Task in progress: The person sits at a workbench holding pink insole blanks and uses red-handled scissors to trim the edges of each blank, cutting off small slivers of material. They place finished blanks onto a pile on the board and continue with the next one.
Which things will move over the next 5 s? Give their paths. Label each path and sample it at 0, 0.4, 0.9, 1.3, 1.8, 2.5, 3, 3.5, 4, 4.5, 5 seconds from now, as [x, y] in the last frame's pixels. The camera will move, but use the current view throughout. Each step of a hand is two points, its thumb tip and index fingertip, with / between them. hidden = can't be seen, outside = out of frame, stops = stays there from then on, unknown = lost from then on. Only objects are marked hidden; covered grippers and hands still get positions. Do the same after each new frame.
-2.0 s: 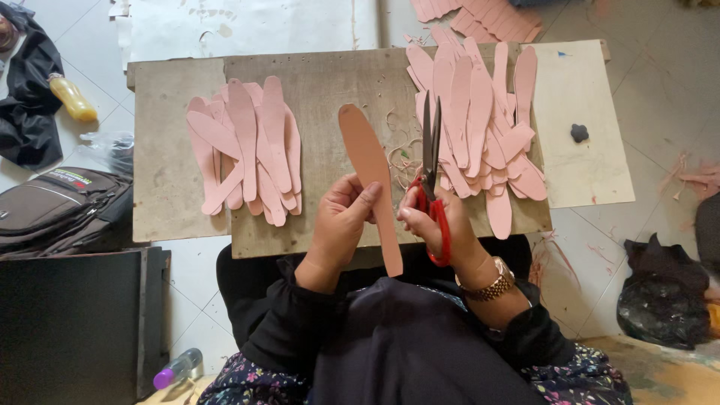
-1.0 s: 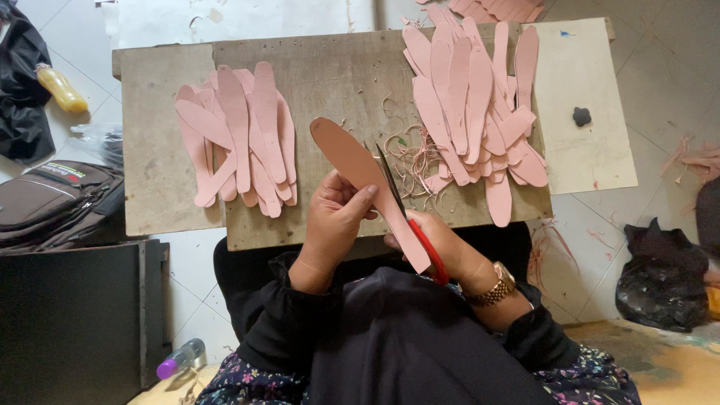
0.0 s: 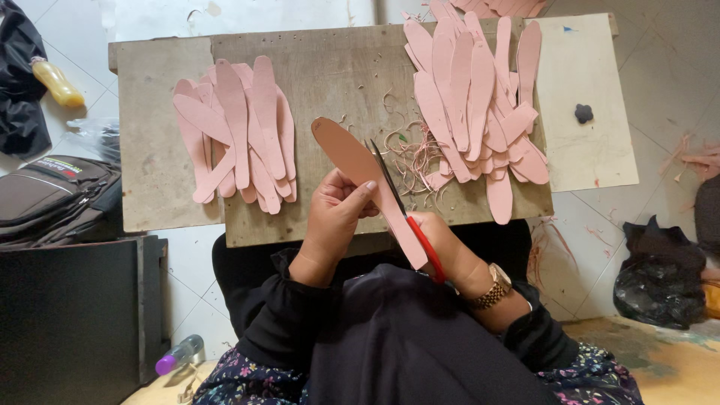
red-handled scissors: [404, 211] [402, 212] [401, 213] [403, 211] [403, 210] [417, 192] [416, 193] [454, 181] [436, 197] [423, 203] [394, 230]
pink insole blank: [369, 183] [369, 184] [367, 185] [378, 194] [379, 194] [373, 185] [373, 181] [355, 176] [343, 194] [369, 230] [374, 229]
left hand: [370, 183]/[369, 179] [368, 183]/[367, 182] [364, 185]/[364, 181] [375, 193]/[375, 188] [375, 193]/[373, 189] [373, 189]/[372, 186] [359, 178]/[365, 171] [358, 179]/[297, 149] [298, 162]/[315, 168] [354, 177]/[367, 165] [362, 182]/[365, 185]
right hand: [393, 233]/[392, 238] [393, 237]/[395, 241] [390, 235]/[392, 241] [394, 229]/[392, 236] [394, 231]/[393, 239] [404, 206]/[400, 223] [397, 213]/[392, 218] [425, 200]/[422, 203] [411, 229]/[411, 234] [408, 225]/[401, 228] [378, 257]/[373, 244]

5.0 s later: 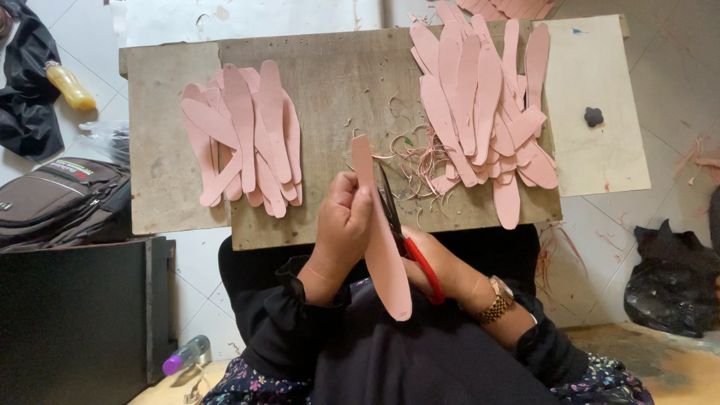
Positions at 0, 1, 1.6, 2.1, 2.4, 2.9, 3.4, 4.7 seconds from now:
red-handled scissors: [399, 234] [396, 229] [394, 228] [395, 225] [395, 225] [395, 225] [394, 224] [390, 206]
pink insole blank: [379, 233] [382, 225] [381, 223] [383, 224] [383, 223] [383, 223] [382, 221] [394, 230]
right hand: [383, 261]/[378, 247] [382, 255]/[378, 253] [381, 256]/[378, 254] [385, 256]/[381, 256] [387, 253]/[386, 260] [389, 252]/[385, 255] [387, 243]/[379, 247] [397, 246]/[396, 255]

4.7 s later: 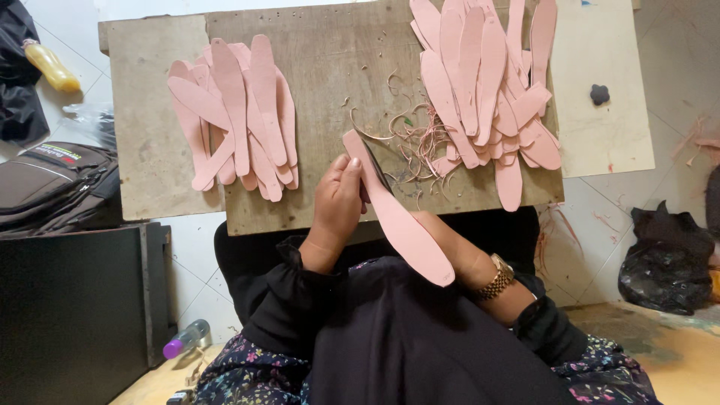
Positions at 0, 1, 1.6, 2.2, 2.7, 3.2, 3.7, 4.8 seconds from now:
red-handled scissors: [388, 189] [386, 192] [395, 178] [387, 169] [389, 170] [388, 167] [444, 156] [403, 191]
pink insole blank: [393, 214] [393, 223] [405, 218] [398, 211] [406, 212] [407, 210] [382, 184] [378, 171]
left hand: [356, 162]/[364, 179] [361, 171]/[371, 183] [369, 164]/[379, 177] [362, 159]/[375, 169] [368, 162]/[380, 172] [370, 163]/[381, 175] [352, 144]/[362, 141] [382, 168]/[389, 158]
right hand: [396, 230]/[395, 239] [390, 233]/[389, 243] [389, 220]/[392, 228] [385, 223]/[386, 230] [382, 212]/[384, 229] [388, 206]/[387, 229] [436, 179]/[420, 190] [382, 214]/[382, 199]

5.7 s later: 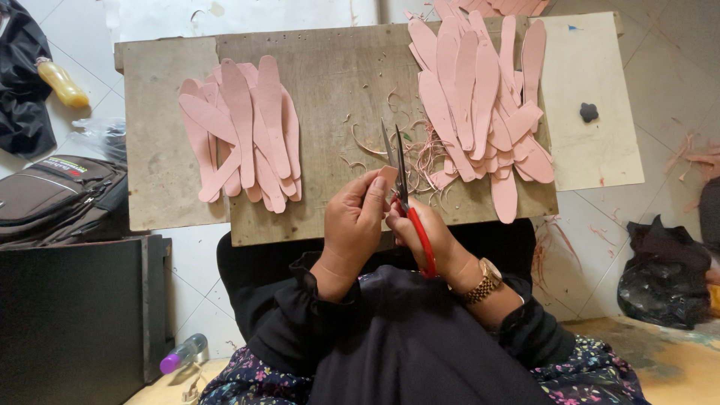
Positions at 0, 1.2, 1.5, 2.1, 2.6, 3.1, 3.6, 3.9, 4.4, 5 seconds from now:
red-handled scissors: [403, 201] [400, 206] [400, 206] [425, 187] [447, 180] [424, 188] [454, 180] [484, 177] [505, 178] [491, 161]
pink insole blank: [377, 183] [344, 207] [344, 208] [327, 218] [375, 105] [357, 130] [254, 113] [251, 106] [239, 111] [239, 111]
bunch of thin pink trimming slivers: [419, 159] [419, 159] [419, 159] [419, 159] [419, 159] [419, 159] [419, 159] [419, 159] [419, 159] [438, 163]
left hand: [380, 181]/[386, 172] [379, 180]/[380, 181] [379, 181]/[381, 181] [382, 212]/[383, 154] [384, 186]/[368, 149] [371, 180]/[371, 170] [302, 153]/[265, 123] [304, 137]/[295, 111] [398, 161]/[352, 107] [446, 174]/[432, 128]
right hand: [389, 218]/[392, 222] [390, 235]/[393, 229] [392, 233]/[395, 231] [409, 211]/[396, 214] [405, 199]/[406, 200] [390, 210]/[390, 214] [426, 196]/[423, 201] [459, 185]/[451, 191] [485, 179]/[465, 192] [465, 165]/[466, 173]

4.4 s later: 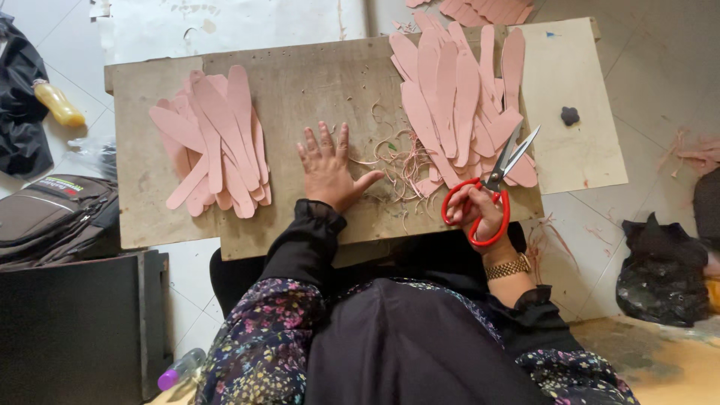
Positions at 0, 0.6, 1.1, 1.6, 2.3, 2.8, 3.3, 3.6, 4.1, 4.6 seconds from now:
red-handled scissors: [493, 182] [478, 166] [472, 111] [489, 129] [442, 161] [399, 208] [400, 204] stops
pink insole blank: [466, 106] [466, 106] [471, 96] [444, 97] [369, 96] [325, 86] [316, 96] [309, 103] [303, 116] [297, 124]
bunch of thin pink trimming slivers: [404, 168] [419, 172] stops
left hand: [387, 170]/[340, 118] [435, 180]/[419, 135] [438, 184]/[415, 133] [413, 159]/[411, 138] [380, 165]/[385, 160] [365, 161]/[359, 141] [370, 164]/[359, 147] [370, 163]/[357, 150] [372, 163]/[359, 155] [369, 164]/[357, 158]
right hand: [473, 184]/[454, 197] [453, 171]/[454, 179] [462, 122]/[478, 118] [448, 150]/[469, 147] [401, 185]/[421, 180] [375, 234]/[382, 225] [383, 222]/[384, 220] [385, 214]/[379, 213] [388, 208]/[380, 216] [390, 208]/[383, 223]

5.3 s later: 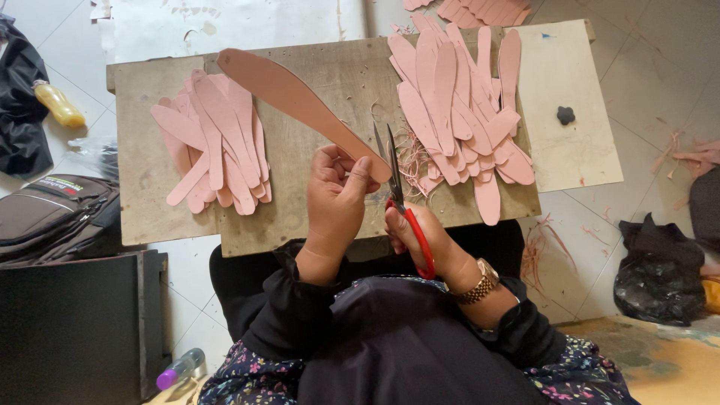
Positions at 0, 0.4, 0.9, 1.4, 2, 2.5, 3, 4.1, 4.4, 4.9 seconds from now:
red-handled scissors: [397, 199] [396, 201] [393, 202] [392, 200] [397, 203] [395, 203] [393, 204] [389, 217] stops
pink insole blank: [306, 108] [315, 101] [318, 97] [314, 90] [342, 98] [339, 102] [338, 105] [337, 125] [337, 125] [349, 132]
left hand: [365, 161]/[355, 151] [363, 161]/[354, 153] [360, 163]/[355, 155] [353, 159]/[352, 159] [371, 168]/[371, 167] [368, 167]/[368, 167] [365, 166]/[367, 165] [349, 158]/[357, 166] [347, 156]/[357, 164] [357, 161]/[363, 171]
right hand: [391, 212]/[392, 232] [389, 216]/[396, 237] [385, 219]/[397, 242] [381, 226]/[389, 229] [390, 215]/[391, 230] [389, 216]/[398, 238] [384, 217]/[399, 241] [383, 237]/[386, 243] stops

